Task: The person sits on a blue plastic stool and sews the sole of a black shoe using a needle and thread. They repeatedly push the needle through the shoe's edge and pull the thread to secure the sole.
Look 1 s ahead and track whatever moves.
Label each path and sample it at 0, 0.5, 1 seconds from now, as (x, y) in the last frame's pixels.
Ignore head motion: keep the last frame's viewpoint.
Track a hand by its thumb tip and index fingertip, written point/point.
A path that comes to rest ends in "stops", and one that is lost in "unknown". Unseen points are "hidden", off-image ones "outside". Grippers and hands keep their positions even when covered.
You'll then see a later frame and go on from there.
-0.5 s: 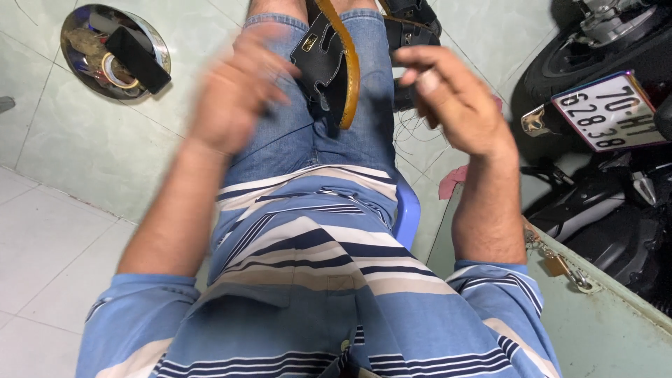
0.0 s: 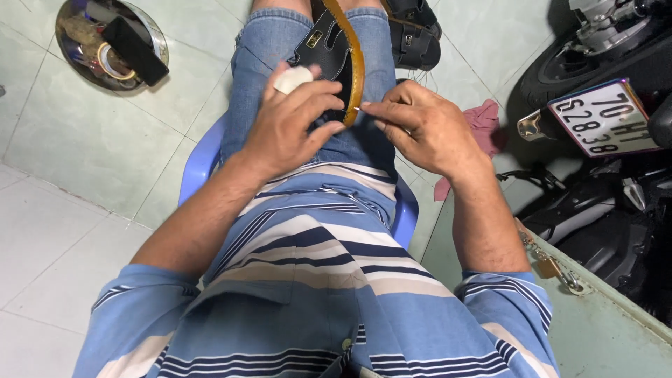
white thread spool: (292, 80) (318, 126) hidden
left hand: (343, 130)/(341, 104) (347, 115)/(350, 109) (369, 115)/(373, 109)
right hand: (383, 123)/(365, 105) (382, 115)/(366, 106) (397, 117)/(381, 105)

